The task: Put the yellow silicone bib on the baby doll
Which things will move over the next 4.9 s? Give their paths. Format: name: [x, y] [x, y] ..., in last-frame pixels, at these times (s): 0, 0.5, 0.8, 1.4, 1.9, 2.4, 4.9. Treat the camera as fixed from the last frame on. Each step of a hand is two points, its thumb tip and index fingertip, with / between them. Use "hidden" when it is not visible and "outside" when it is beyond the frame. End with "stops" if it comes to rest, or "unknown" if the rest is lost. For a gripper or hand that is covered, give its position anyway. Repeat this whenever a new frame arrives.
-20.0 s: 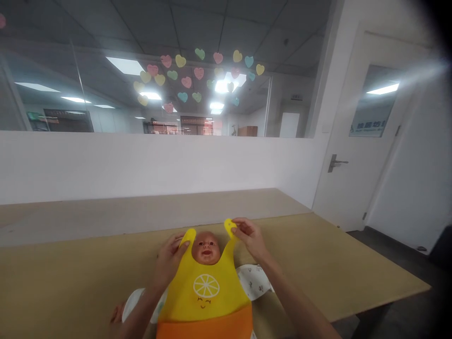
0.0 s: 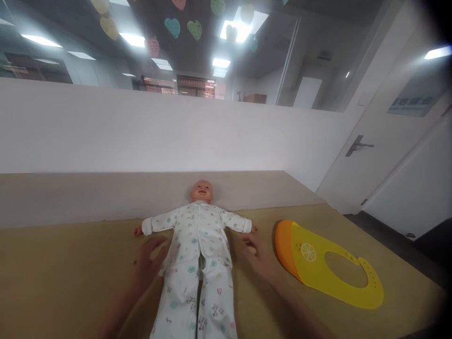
baby doll in white pajamas: [199, 239] [201, 238] [200, 238] [198, 234] [195, 231] stops
left hand: [163, 248]/[164, 243] [186, 205]/[186, 205] [179, 209]/[181, 212] [171, 236]/[172, 233] [189, 267]/[193, 251] [215, 276]/[223, 261] [194, 257]/[201, 256]
right hand: [242, 244]/[238, 238] [221, 202]/[220, 202] [214, 205]/[215, 208] [222, 233]/[221, 225] [219, 248]/[212, 236] [213, 253]/[203, 247] [327, 260]/[330, 258]

